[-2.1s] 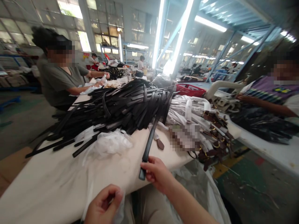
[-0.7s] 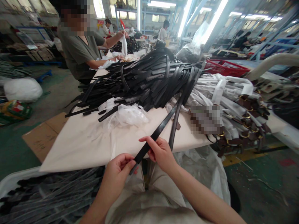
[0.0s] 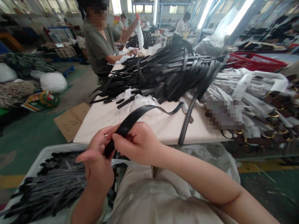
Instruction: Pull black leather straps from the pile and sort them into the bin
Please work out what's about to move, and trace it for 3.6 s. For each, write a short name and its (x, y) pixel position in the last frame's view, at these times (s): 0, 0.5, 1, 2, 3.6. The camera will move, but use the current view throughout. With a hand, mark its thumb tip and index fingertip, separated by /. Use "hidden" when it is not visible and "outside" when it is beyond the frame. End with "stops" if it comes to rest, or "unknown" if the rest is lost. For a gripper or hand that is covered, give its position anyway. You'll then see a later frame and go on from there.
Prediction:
black leather strap: (147, 109) (128, 130) (136, 151) (104, 151) hidden
clear plastic sleeve: (115, 159) (58, 181) (63, 199) (80, 163) hidden
right hand: (112, 141)/(109, 152) (81, 154)/(80, 155) (100, 174)/(105, 169) (118, 138)/(120, 146) (177, 133)/(180, 145)

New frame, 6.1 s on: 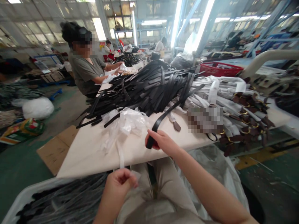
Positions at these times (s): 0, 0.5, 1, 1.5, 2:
black leather strap: (172, 108) (184, 116) (181, 118) (178, 123) (175, 126)
clear plastic sleeve: hidden (155, 173) (153, 172) (153, 176) (147, 170)
right hand: (146, 129)/(145, 144) (159, 154)/(159, 157) (156, 155)/(156, 159) (162, 144)/(151, 151) (158, 141)/(150, 147)

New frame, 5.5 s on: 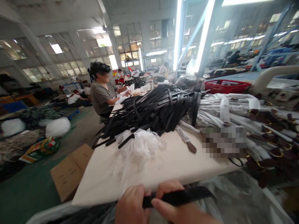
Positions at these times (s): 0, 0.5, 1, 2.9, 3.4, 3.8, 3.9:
black leather strap: (161, 198) (159, 205) (124, 190) hidden hidden hidden hidden
clear plastic sleeve: hidden hidden hidden (130, 172) (139, 171) (148, 170) (151, 170)
right hand: (157, 202)/(162, 205) (166, 206)/(166, 212) (134, 174)/(140, 186) (132, 153)/(127, 148) (134, 143)/(133, 138) (141, 160)/(135, 151) (154, 164)/(145, 156)

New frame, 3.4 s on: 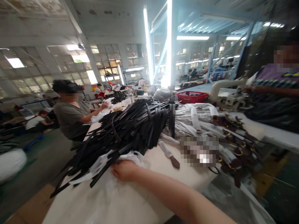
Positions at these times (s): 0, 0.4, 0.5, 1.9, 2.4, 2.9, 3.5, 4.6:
clear plastic sleeve: (117, 223) (128, 220) (130, 218) (176, 207) (162, 191) (147, 197) (154, 217) (164, 219)
right hand: (113, 174)/(112, 168) (120, 202)/(112, 190) (136, 205)/(124, 196) (178, 210)/(184, 208) (160, 178)/(167, 189) (151, 134)/(154, 137) (161, 194)/(162, 195) (167, 195)/(168, 196)

